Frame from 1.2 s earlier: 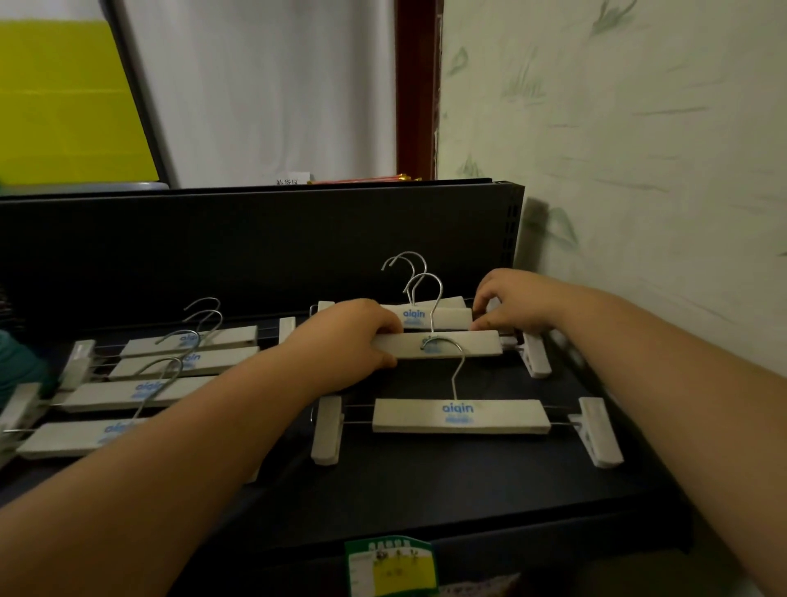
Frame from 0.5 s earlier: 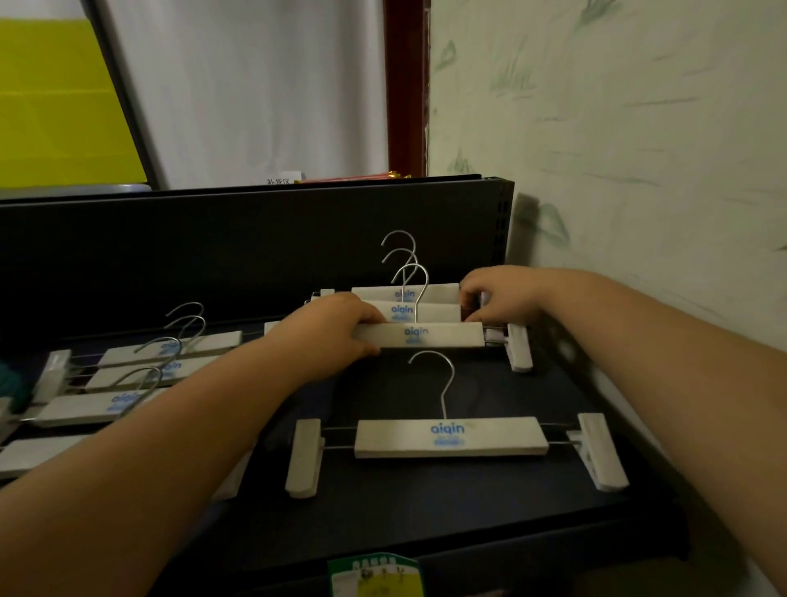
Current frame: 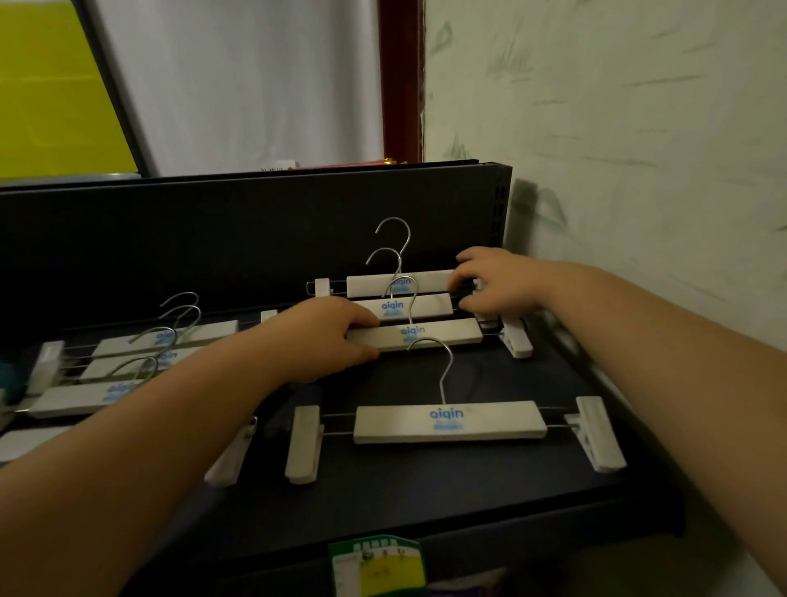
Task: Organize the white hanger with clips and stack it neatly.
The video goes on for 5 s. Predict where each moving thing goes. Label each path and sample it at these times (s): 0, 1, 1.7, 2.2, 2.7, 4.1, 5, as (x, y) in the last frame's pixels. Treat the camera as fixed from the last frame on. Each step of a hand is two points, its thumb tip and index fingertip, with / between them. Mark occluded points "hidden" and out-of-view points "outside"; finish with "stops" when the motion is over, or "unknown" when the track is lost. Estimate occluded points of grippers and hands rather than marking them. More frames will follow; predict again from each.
white clip hanger: (449, 421) (431, 365) (432, 364) (440, 378) (440, 378) (440, 378) hidden
white clip hanger: (49, 441) (49, 441) (49, 441) (49, 441) (49, 441) outside outside
white clip hanger: (117, 394) (117, 394) (117, 394) (117, 394) (117, 394) (89, 401) (94, 396)
left hand: (381, 348)/(385, 316) (383, 379)/(386, 343) (402, 388)/(393, 310) (406, 410)/(396, 320) (405, 407)/(396, 320) (57, 466)/(106, 404) (88, 454)/(120, 361)
right hand: (460, 302)/(444, 286) (494, 364)/(486, 336) (451, 309)/(456, 302) (463, 296)/(454, 289) (457, 298)/(457, 301) (168, 397)/(189, 372) (212, 320)/(215, 294)

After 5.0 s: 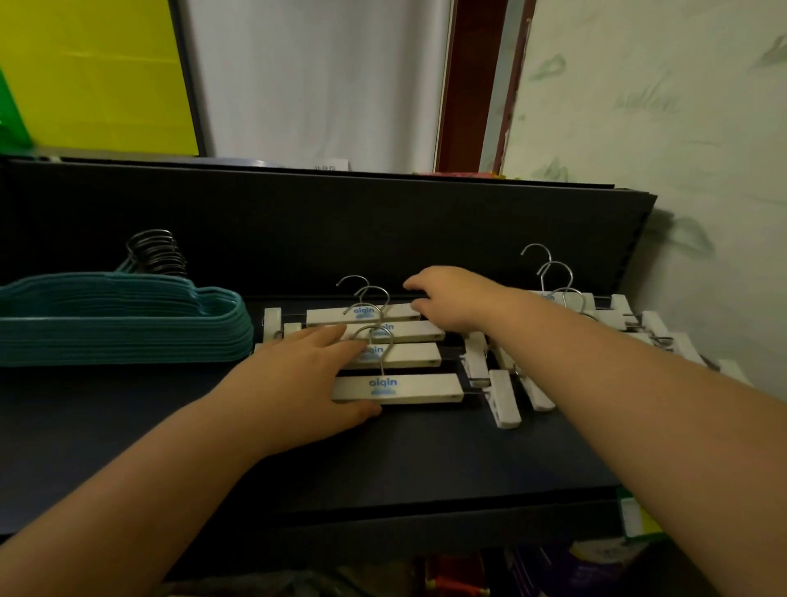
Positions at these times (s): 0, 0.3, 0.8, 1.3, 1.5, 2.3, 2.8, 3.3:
white clip hanger: (384, 389) (383, 390) (387, 377) (384, 368) (386, 364) (385, 364) (389, 365) (393, 371)
white clip hanger: (369, 356) (371, 356) (377, 346) (372, 338) (374, 335) (371, 337) (373, 338) (381, 344)
left hand: (385, 403)/(374, 330) (387, 402)/(376, 327) (389, 389)/(378, 321) (385, 380)/(373, 317) (389, 378)/(378, 317) (370, 374)/(370, 343) (374, 374)/(377, 338) (380, 381)/(380, 348)
right hand: (412, 304)/(402, 282) (392, 318)/(383, 312) (401, 310)/(394, 300) (406, 318)/(402, 291) (406, 318)/(402, 292) (422, 344)/(414, 321) (425, 344)/(417, 330) (437, 345)/(427, 320)

